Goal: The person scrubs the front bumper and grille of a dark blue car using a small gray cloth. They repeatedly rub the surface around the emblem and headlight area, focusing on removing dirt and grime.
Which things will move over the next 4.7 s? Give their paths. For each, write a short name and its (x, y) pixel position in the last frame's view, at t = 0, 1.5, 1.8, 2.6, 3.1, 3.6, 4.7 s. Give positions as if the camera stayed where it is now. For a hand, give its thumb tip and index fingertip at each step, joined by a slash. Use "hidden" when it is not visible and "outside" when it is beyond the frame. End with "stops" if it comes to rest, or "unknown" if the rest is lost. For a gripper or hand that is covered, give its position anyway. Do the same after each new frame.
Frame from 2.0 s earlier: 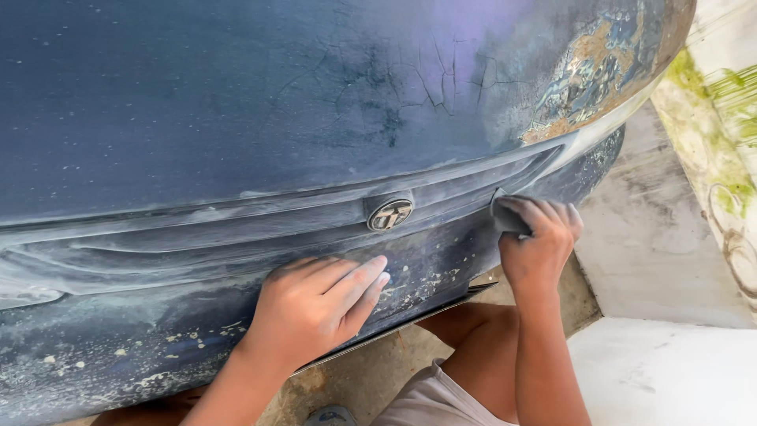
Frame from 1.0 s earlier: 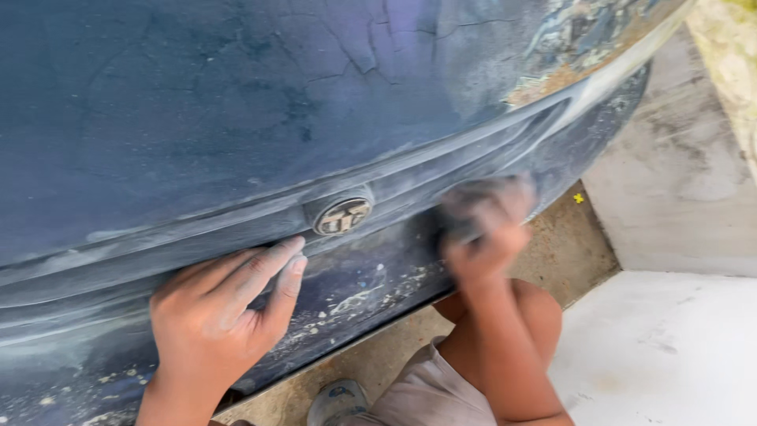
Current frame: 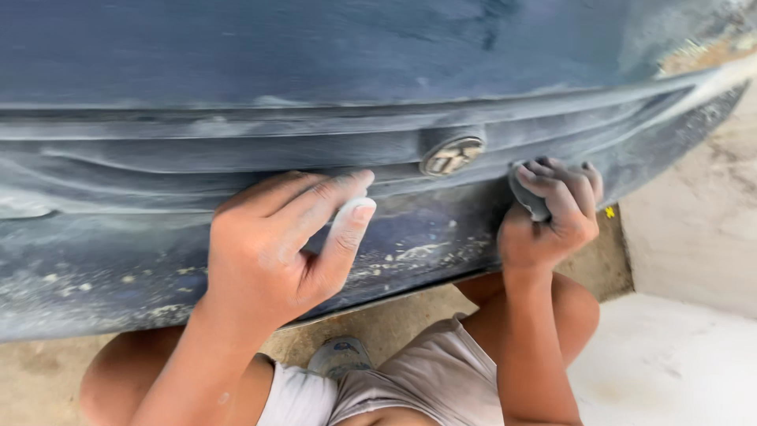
small gray cloth: (528, 193) (347, 239) (290, 251) (346, 236) (524, 193) (479, 246) (478, 184)
left hand: (359, 202)/(365, 183) (42, 226)/(174, 198) outside/(93, 196) outside/(113, 197) (132, 223)/(215, 180) (456, 285)/(475, 238) (450, 294)/(487, 195)
right hand: (529, 169)/(517, 180) (333, 206)/(333, 212) (293, 213)/(281, 211) (375, 214)/(375, 215) (532, 176)/(536, 180) (478, 238)/(468, 242) (568, 200)/(559, 196)

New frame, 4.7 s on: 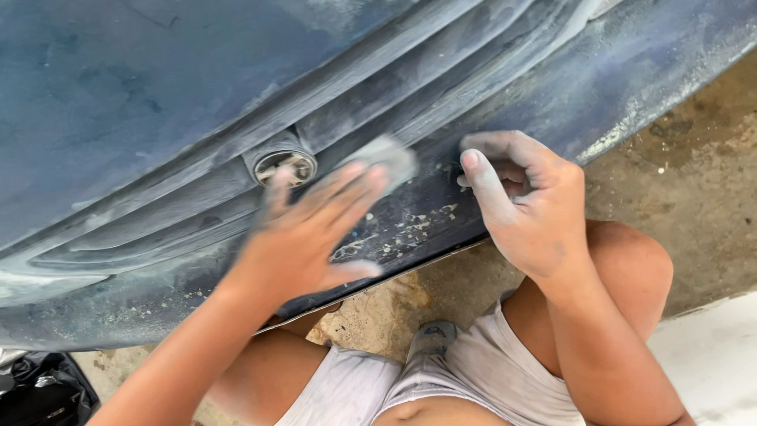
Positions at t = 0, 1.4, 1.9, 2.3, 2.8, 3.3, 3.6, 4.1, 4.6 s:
small gray cloth: (381, 166) (350, 196) (386, 173) (490, 86) (493, 136) (438, 215) (510, 160) (544, 26) (544, 14)
left hand: (390, 282)/(385, 176) (386, 315)/(361, 197) (422, 297)/(403, 175) (496, 177)/(491, 129) (474, 204)/(464, 152) (414, 209)/(405, 199) (405, 214)/(394, 185) (374, 235)/(380, 223) (393, 220)/(402, 205)
right hand: (470, 153)/(468, 149) (718, 111)/(615, 114) (756, 119)/(619, 126) (501, 135)/(504, 121) (483, 139)/(527, 121) (437, 194)/(413, 197) (483, 144)/(458, 125) (499, 49)/outside (521, 25)/outside

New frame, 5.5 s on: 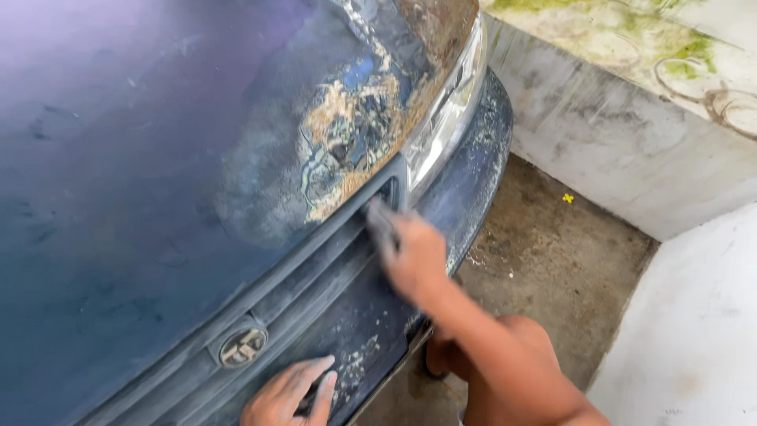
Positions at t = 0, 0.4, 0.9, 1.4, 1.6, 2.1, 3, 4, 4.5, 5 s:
small gray cloth: (382, 225) (390, 217) (380, 215) (371, 237) (388, 219) (382, 222) (398, 220) (362, 238) (360, 244) (373, 217)
left hand: (328, 374)/(334, 362) (328, 374)/(334, 363) (330, 376)/(335, 360) (330, 378)/(335, 364) (331, 378)/(337, 363) (333, 376)/(337, 359) (332, 376)/(334, 361) (361, 297)/(343, 268) (366, 315)/(341, 275) (366, 319)/(339, 275)
right hand: (371, 232)/(368, 211) (372, 226)/(363, 215) (365, 219)/(365, 206) (375, 254)/(366, 215) (391, 233)/(377, 202) (375, 217)/(371, 201) (388, 220)/(376, 198) (364, 227)/(365, 212) (364, 238)/(360, 216) (361, 224)/(368, 215)

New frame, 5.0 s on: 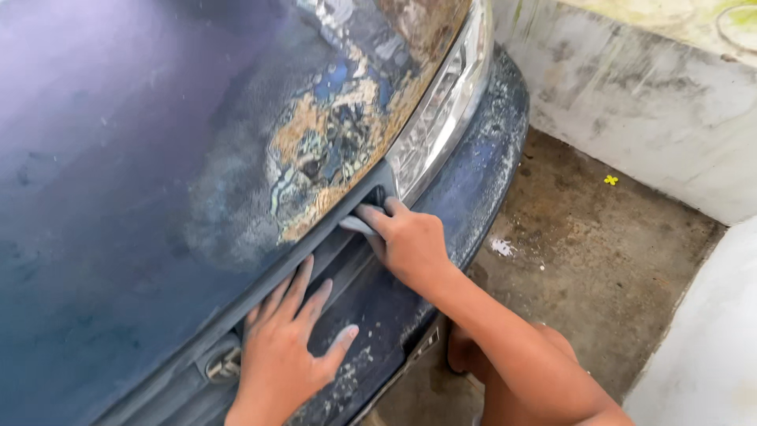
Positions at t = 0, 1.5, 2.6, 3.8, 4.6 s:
small gray cloth: (360, 227) (306, 318) (324, 344) (397, 204) (393, 265)
left hand: (354, 332)/(331, 286) (269, 321)/(286, 318) (300, 359)/(297, 351) (366, 263)/(369, 248) (366, 261)/(365, 263)
right hand: (344, 237)/(357, 225) (351, 333)/(342, 323) (335, 342)/(368, 357) (382, 208)/(395, 202) (386, 273)/(384, 254)

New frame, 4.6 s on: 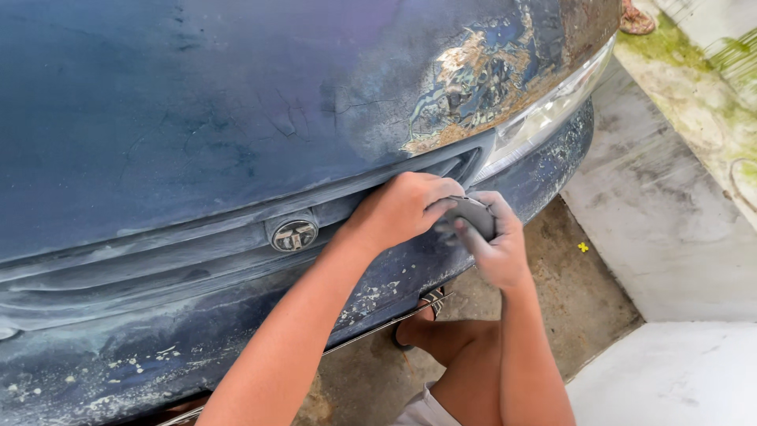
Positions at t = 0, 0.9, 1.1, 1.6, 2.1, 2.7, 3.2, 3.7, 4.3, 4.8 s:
small gray cloth: (471, 217) (474, 221) (476, 215) (468, 224) (464, 224) (465, 209) (485, 194) (470, 171) stops
left hand: (458, 202)/(453, 203) (462, 199)/(468, 200) (452, 192)/(457, 199) (455, 218)/(472, 211) (447, 218)/(473, 217) (462, 218)/(469, 191) (469, 211)/(469, 210) (450, 195)/(446, 189) (451, 224)/(448, 218) (451, 233)/(454, 217)
right hand: (452, 222)/(458, 205) (487, 217)/(503, 230) (490, 212)/(510, 225) (481, 222)/(485, 213) (481, 231)/(470, 226) (481, 213)/(473, 196) (482, 200)/(476, 187) (472, 176)/(463, 170) (460, 172)/(453, 162) (462, 167)/(460, 162)

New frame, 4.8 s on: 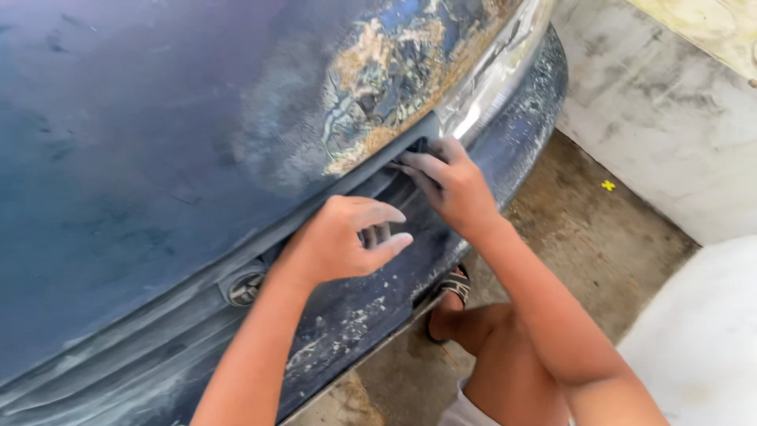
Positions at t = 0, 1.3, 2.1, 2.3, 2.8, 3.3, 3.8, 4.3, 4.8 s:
left hand: (406, 240)/(406, 222) (414, 245)/(410, 226) (414, 244)/(407, 227) (415, 244)/(407, 225) (405, 247)/(398, 229) (405, 251)/(397, 234) stops
right hand: (408, 164)/(404, 160) (415, 165)/(417, 159) (409, 165)/(412, 162) (410, 165)/(413, 165) (415, 163)/(411, 159) (416, 160)/(416, 156) (406, 161)/(411, 162) (415, 164)/(419, 166) (401, 166)/(407, 169)

